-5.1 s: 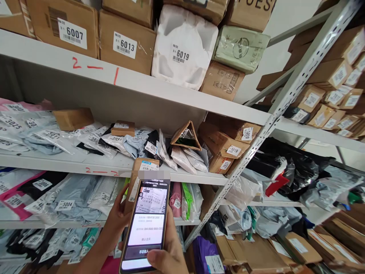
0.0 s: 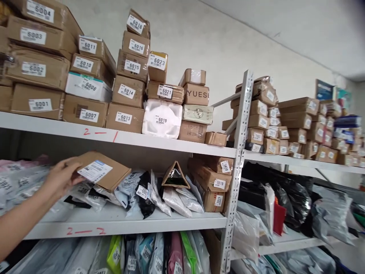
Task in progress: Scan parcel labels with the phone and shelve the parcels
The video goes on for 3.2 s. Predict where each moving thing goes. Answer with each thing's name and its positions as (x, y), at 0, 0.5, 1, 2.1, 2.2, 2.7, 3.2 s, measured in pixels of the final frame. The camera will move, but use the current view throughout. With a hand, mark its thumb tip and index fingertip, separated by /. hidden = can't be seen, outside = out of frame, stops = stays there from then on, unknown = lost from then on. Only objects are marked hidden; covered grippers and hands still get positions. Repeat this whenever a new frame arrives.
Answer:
flat brown cardboard box with white and blue label: (102, 170) (119, 231) (119, 236) (115, 235) (115, 235) (96, 263) (117, 271)
left hand: (84, 165)/(80, 158) (96, 239)/(86, 228) (99, 247)/(94, 236) unknown

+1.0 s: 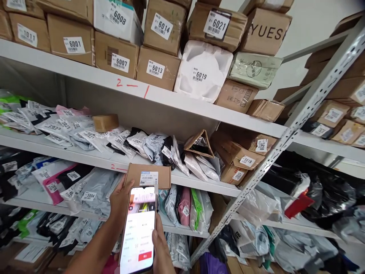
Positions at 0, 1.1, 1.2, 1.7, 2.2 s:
smartphone: (139, 230) (141, 231) (142, 232) (162, 240) (204, 259)
flat brown cardboard box with white and blue label: (148, 177) (146, 177) (146, 177) (135, 189) (150, 198)
right hand: (155, 230)/(148, 210) (146, 244)/(150, 205) (145, 249)/(151, 206) (159, 271)/(171, 218) outside/(214, 238)

